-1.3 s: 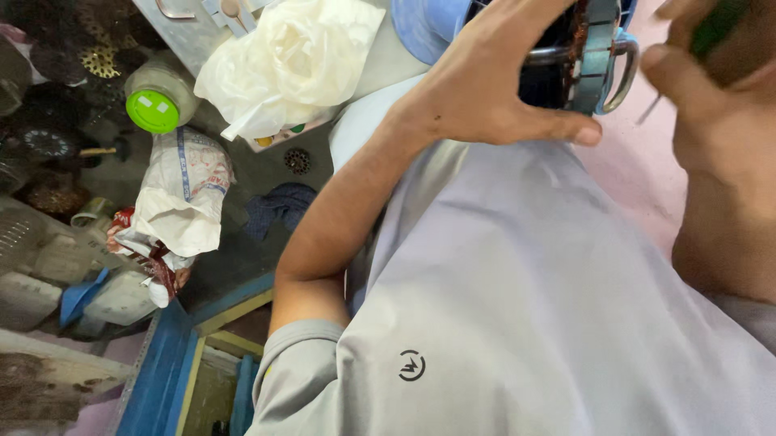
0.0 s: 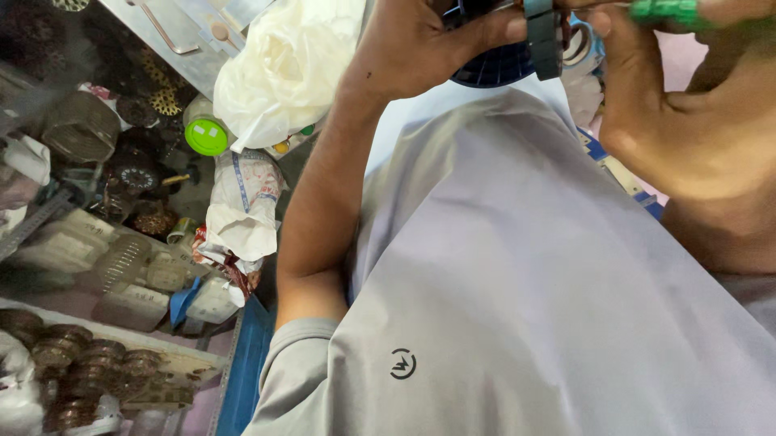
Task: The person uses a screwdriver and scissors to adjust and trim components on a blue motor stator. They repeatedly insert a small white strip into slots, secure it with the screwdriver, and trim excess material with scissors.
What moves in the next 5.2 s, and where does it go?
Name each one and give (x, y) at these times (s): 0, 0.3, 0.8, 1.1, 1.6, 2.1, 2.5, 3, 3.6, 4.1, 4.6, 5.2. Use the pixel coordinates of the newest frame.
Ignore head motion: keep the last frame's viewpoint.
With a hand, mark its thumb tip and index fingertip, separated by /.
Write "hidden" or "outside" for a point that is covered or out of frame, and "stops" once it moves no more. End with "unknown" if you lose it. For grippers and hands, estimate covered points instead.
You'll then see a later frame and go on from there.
blue motor stator with copper windings: hidden (538, 20) (528, 22) outside stops
green-handled screwdriver: (643, 8) outside outside outside (728, 51) (689, 45) (689, 85) (700, 97) (703, 97) (742, 14) (731, 50) (706, 86)
blue-handled scissors: (580, 36) (580, 36) (580, 36) (580, 36) outside outside (648, 15) (675, 22) (675, 17) outside (691, 7) (642, 26)
small white strip: hidden hidden hidden hidden hidden hidden hidden hidden hidden (269, 81) outside outside
right hand: (652, 44)/(651, 22) outside outside outside (607, 25)/outside (616, 42)/(642, 18) (614, 71)/(638, 53) (631, 84)/(651, 58) (634, 93)/(645, 62) (667, 50)/(676, 2) (680, 122)/(648, 66) (627, 132)/(630, 87)

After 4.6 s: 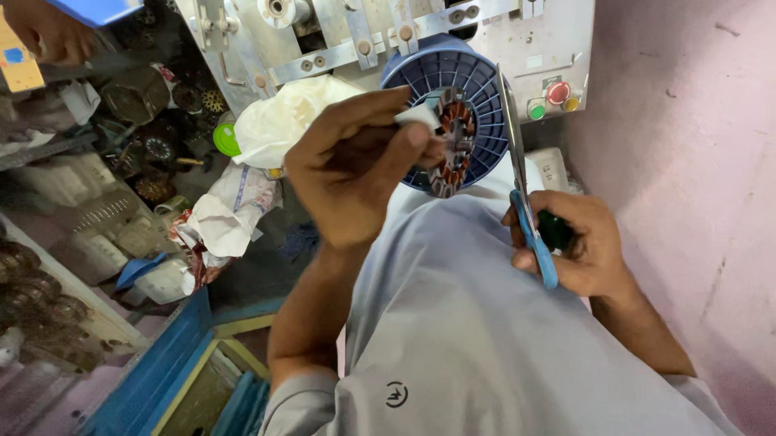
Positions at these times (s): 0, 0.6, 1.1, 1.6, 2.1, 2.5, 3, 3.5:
green-handled screwdriver: (555, 230) (540, 248) (542, 248) (491, 244) (455, 287) (458, 289) (467, 272) (447, 271)
blue-handled scissors: (520, 188) (502, 188) (511, 187) (476, 145) stops
small white strip: (418, 117) (442, 94) (416, 109) (394, 206) (425, 228) (421, 234) (433, 232) (422, 214)
left hand: (409, 134)/(399, 106) (438, 106)/(431, 90) (413, 124)/(409, 104) (389, 203)/(390, 192) (418, 231)/(426, 217) (414, 233)/(421, 221) (420, 236)/(432, 222) (413, 220)/(419, 204)
right hand: (514, 262)/(513, 219) (489, 258)/(502, 228) (491, 244)/(509, 220) (441, 210)/(451, 187) (437, 231)/(434, 237) (430, 235)/(437, 236) (440, 221)/(450, 222) (436, 210)/(437, 215)

